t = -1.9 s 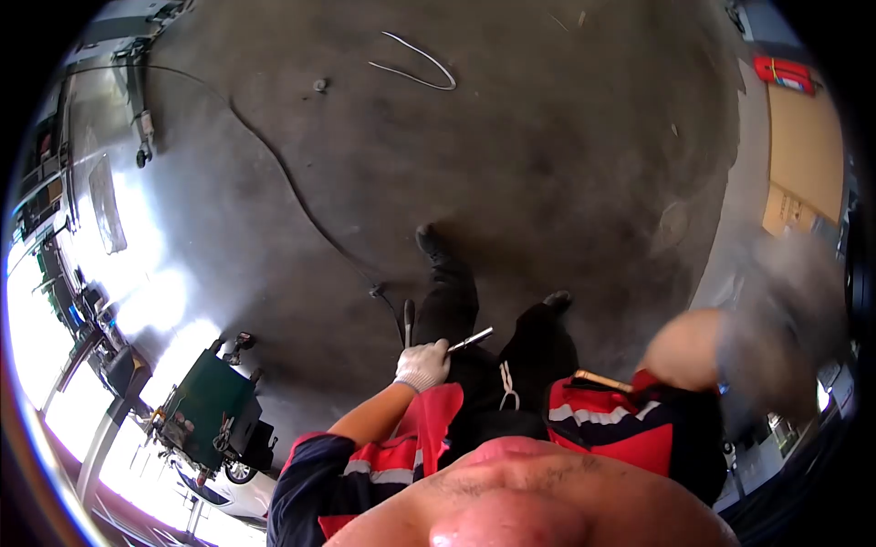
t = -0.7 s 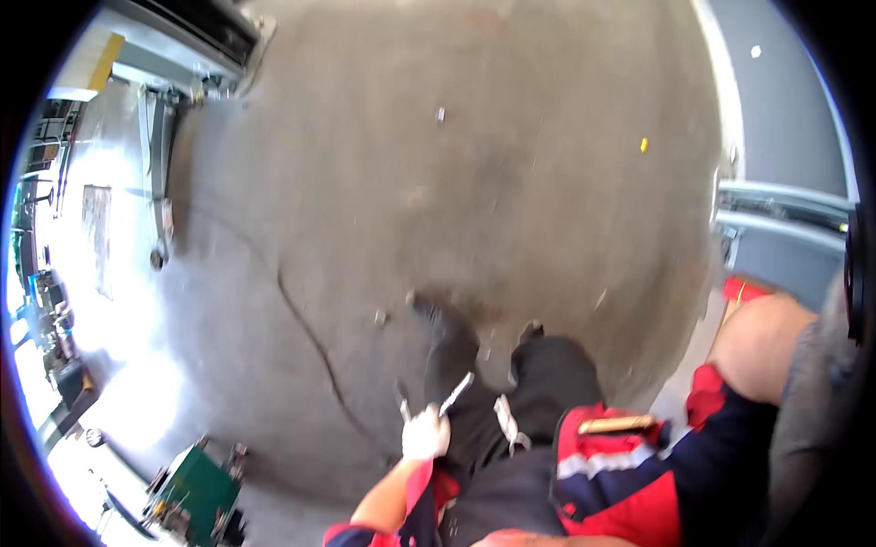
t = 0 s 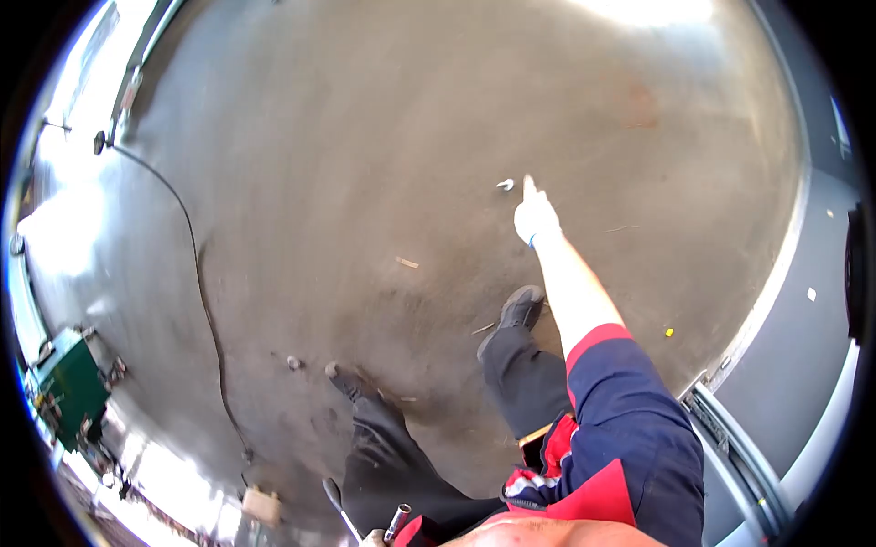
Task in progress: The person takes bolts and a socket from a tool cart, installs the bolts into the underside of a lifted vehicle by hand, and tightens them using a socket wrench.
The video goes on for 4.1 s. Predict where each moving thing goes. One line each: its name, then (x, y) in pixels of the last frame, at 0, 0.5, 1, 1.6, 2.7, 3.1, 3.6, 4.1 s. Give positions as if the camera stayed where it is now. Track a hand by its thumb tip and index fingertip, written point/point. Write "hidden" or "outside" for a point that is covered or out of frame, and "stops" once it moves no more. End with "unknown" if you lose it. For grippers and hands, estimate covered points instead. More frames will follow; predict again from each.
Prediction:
ratchet socket wrench with extension: (383, 536) (383, 537) (288, 536) (269, 528) hidden hidden hidden hidden
left hand: (390, 536)/(385, 534) (385, 540)/(381, 541) (295, 546)/(287, 537) (280, 537)/(285, 536) unknown
right hand: (528, 205)/(529, 179) (470, 300)/(472, 303) (400, 474)/(404, 464) outside unknown

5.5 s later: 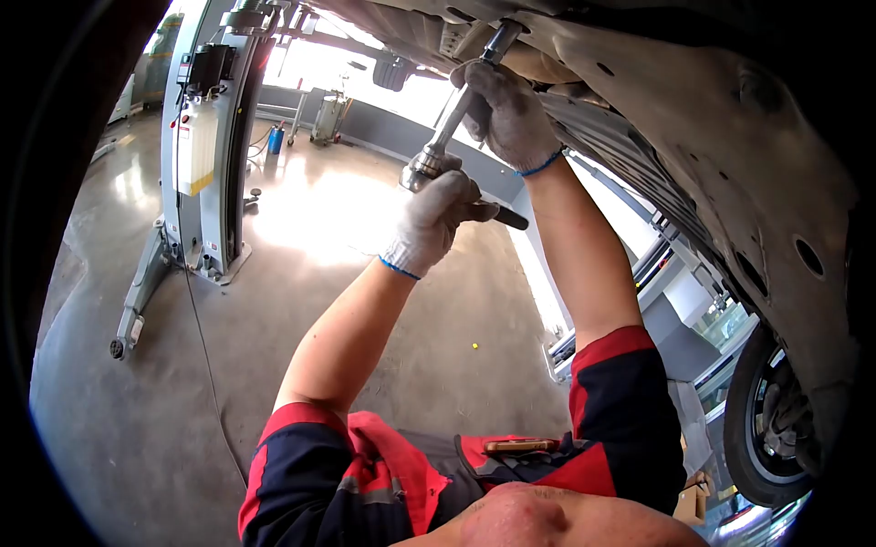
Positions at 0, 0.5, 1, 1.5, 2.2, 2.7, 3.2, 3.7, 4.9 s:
ratchet socket wrench with extension: (438, 144) (445, 138) (453, 154) (460, 151) (435, 138) (453, 147) (458, 143) (445, 140) (593, 409)
left hand: (463, 183)/(458, 159) (457, 165)/(446, 153) (465, 172)/(443, 159) (456, 171)/(449, 165) (446, 175)/(440, 158) (466, 170)/(456, 159) (457, 170)/(446, 153) (440, 165)/(437, 150) (584, 434)/(584, 415)
right hand: (473, 65)/(457, 83) (474, 52)/(481, 96) (466, 58)/(486, 102) (467, 61)/(452, 70) (461, 60)/(453, 85) (461, 63)/(479, 96) (461, 60)/(478, 84) (460, 58)/(455, 73) (665, 357)/(657, 353)

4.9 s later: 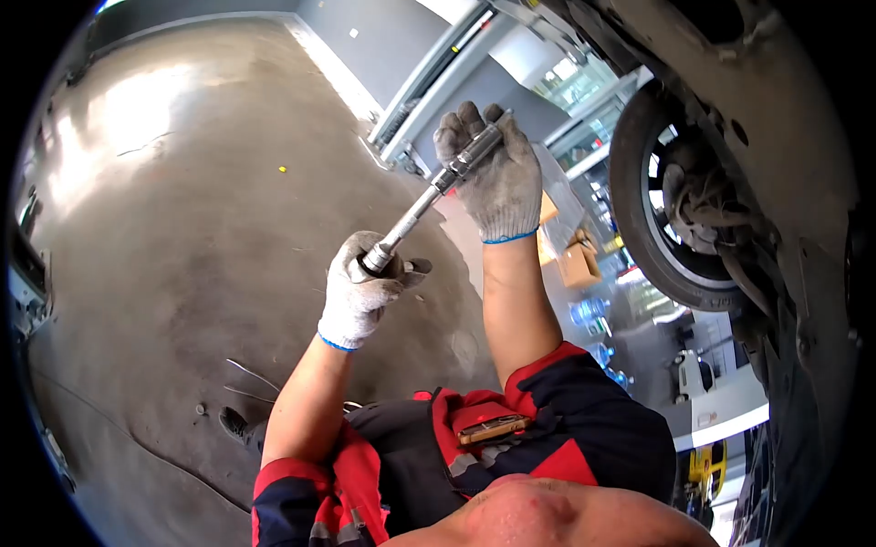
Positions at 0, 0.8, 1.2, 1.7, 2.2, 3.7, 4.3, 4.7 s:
ratchet socket wrench with extension: (393, 241) (487, 134) (526, 111) (537, 83) (543, 59) (557, 64) stops
small silver bolt: (506, 115) hidden hidden (607, 25) hidden hidden hidden hidden
left hand: (396, 287)/(385, 251) (485, 170)/(481, 149) (527, 142)/(520, 126) (541, 108)/(540, 100) (544, 80)/(544, 76) (560, 89)/(563, 78) (565, 86)/(559, 75) (569, 88)/(566, 79)
right hand: (513, 119)/(493, 113) (585, 76)/(572, 73) (602, 45)/(593, 48) (592, 33)/(594, 26) (585, 14)/(596, 13) (582, 16)/(576, 25) (578, 20)/(572, 28) (577, 24)/(573, 29)

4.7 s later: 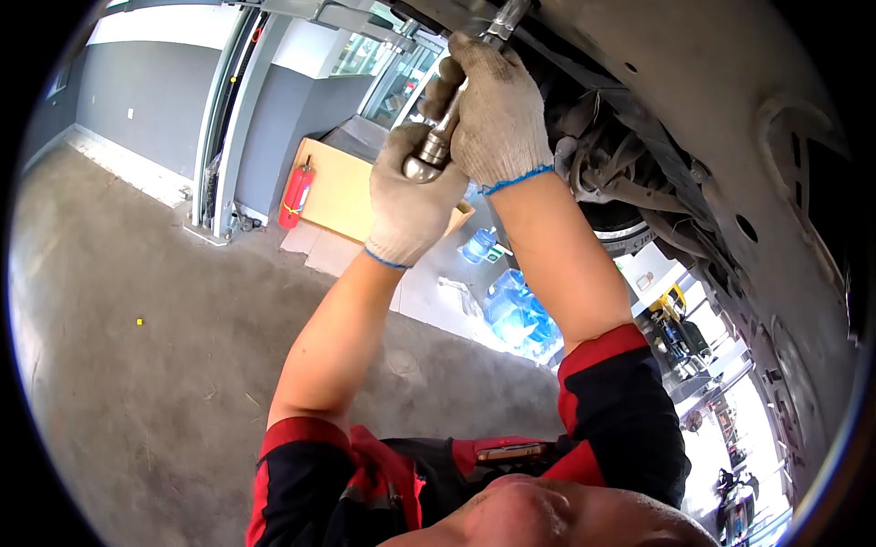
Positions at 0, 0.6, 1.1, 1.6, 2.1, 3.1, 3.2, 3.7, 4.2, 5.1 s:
ratchet socket wrench with extension: (438, 138) (427, 132) (434, 123) (446, 138) (399, 159) (467, 396) (482, 451) outside outside outside
left hand: (457, 161)/(440, 135) (431, 149)/(417, 121) (427, 149)/(425, 123) (446, 154)/(429, 116) (408, 190)/(402, 148) (446, 410)/(456, 398) (473, 451)/(476, 452) (545, 542)/outside outside (682, 543)/outside
right hand: (460, 35)/(449, 48) (456, 33)/(446, 49) (457, 40)/(446, 50) (465, 43)/(452, 53) (515, 44)/(517, 43) (514, 383)/(519, 361) (520, 450)/(523, 434) outside outside outside

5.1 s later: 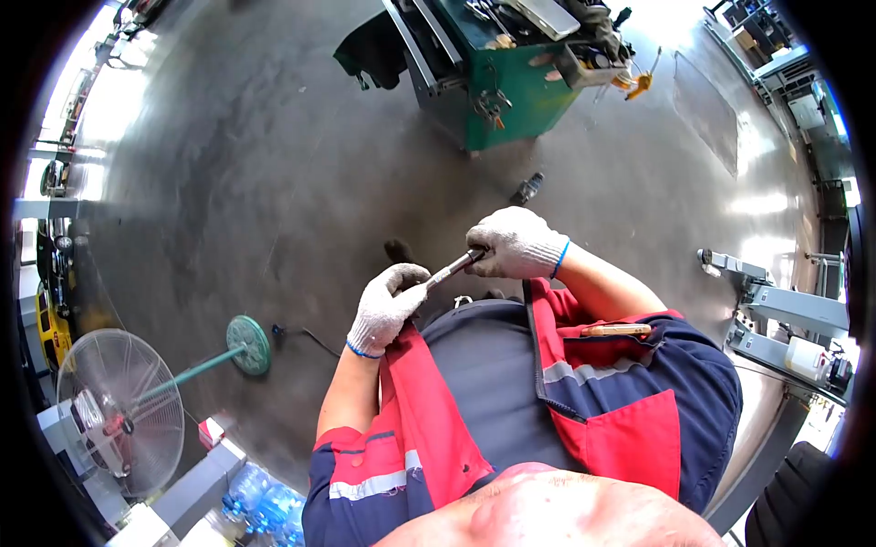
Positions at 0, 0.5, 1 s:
ratchet socket wrench with extension: (437, 278) (642, 434) (473, 85)
left hand: (423, 288)/(428, 277) (616, 463)/(608, 437) (471, 120)/(473, 119)
right hand: (478, 269)/(485, 252) (682, 418)/(708, 384) (604, 265)/(607, 233)

